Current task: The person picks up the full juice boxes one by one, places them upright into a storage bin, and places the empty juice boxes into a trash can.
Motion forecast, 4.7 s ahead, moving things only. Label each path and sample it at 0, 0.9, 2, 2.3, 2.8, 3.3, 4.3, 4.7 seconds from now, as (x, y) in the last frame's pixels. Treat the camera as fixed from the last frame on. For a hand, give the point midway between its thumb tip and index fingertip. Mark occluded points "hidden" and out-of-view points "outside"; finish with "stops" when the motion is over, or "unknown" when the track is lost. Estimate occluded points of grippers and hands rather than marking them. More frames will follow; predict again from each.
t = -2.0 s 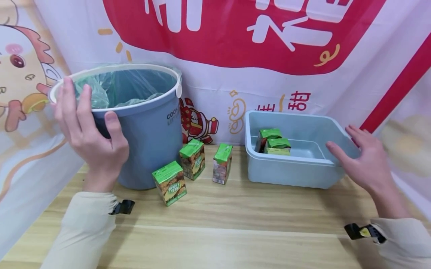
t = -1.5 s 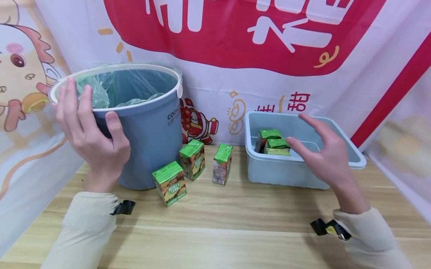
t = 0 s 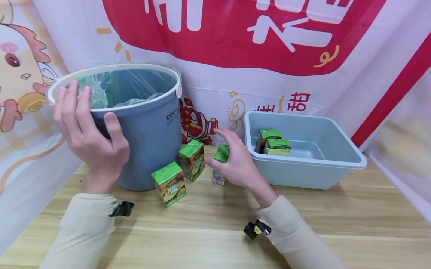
green-topped reddish juice box: (220, 164) (220, 165) (213, 162) (213, 155) (212, 126) (198, 90) (145, 78) (147, 85)
right hand: (206, 145) (210, 155) (208, 147) (211, 140) (219, 109) (215, 74) (153, 64) (142, 78)

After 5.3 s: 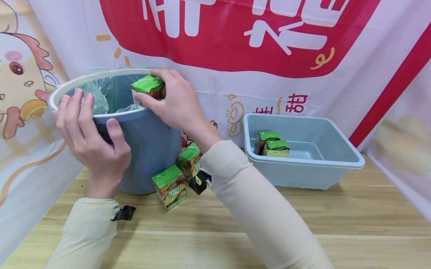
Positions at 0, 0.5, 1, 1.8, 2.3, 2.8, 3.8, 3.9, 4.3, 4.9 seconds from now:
green-topped yellow juice box: (190, 163) (190, 163) (190, 163) (190, 163) (190, 163) (191, 162) (197, 149) (197, 146) (200, 128) (205, 99)
right hand: (142, 85) (142, 86) (143, 86) (188, 126) (180, 145) (181, 150) (191, 136) (192, 132) (198, 114) (212, 81)

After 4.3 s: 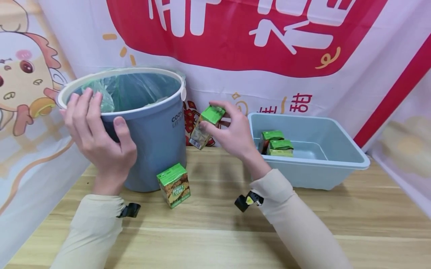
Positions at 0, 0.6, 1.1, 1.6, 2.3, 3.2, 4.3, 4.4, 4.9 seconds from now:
green-topped yellow juice box: (206, 127) (212, 98) (200, 77) (174, 70) (149, 88) (152, 92) hidden hidden hidden
right hand: (202, 113) (217, 81) (215, 59) (188, 53) (145, 76) (145, 84) (158, 87) (163, 94) (177, 146)

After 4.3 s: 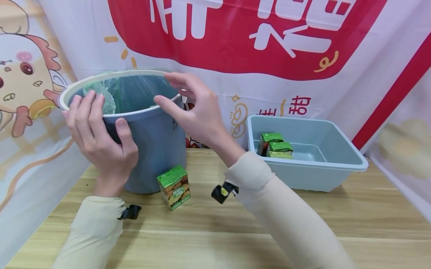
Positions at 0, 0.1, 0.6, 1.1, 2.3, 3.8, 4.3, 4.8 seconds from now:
green-topped yellow juice box: (174, 188) (174, 188) (174, 188) (174, 188) (177, 185) (195, 112) (182, 84) (151, 84)
right hand: (160, 89) (164, 96) (178, 147) (172, 173) (169, 176) (210, 104) (200, 77) (154, 74)

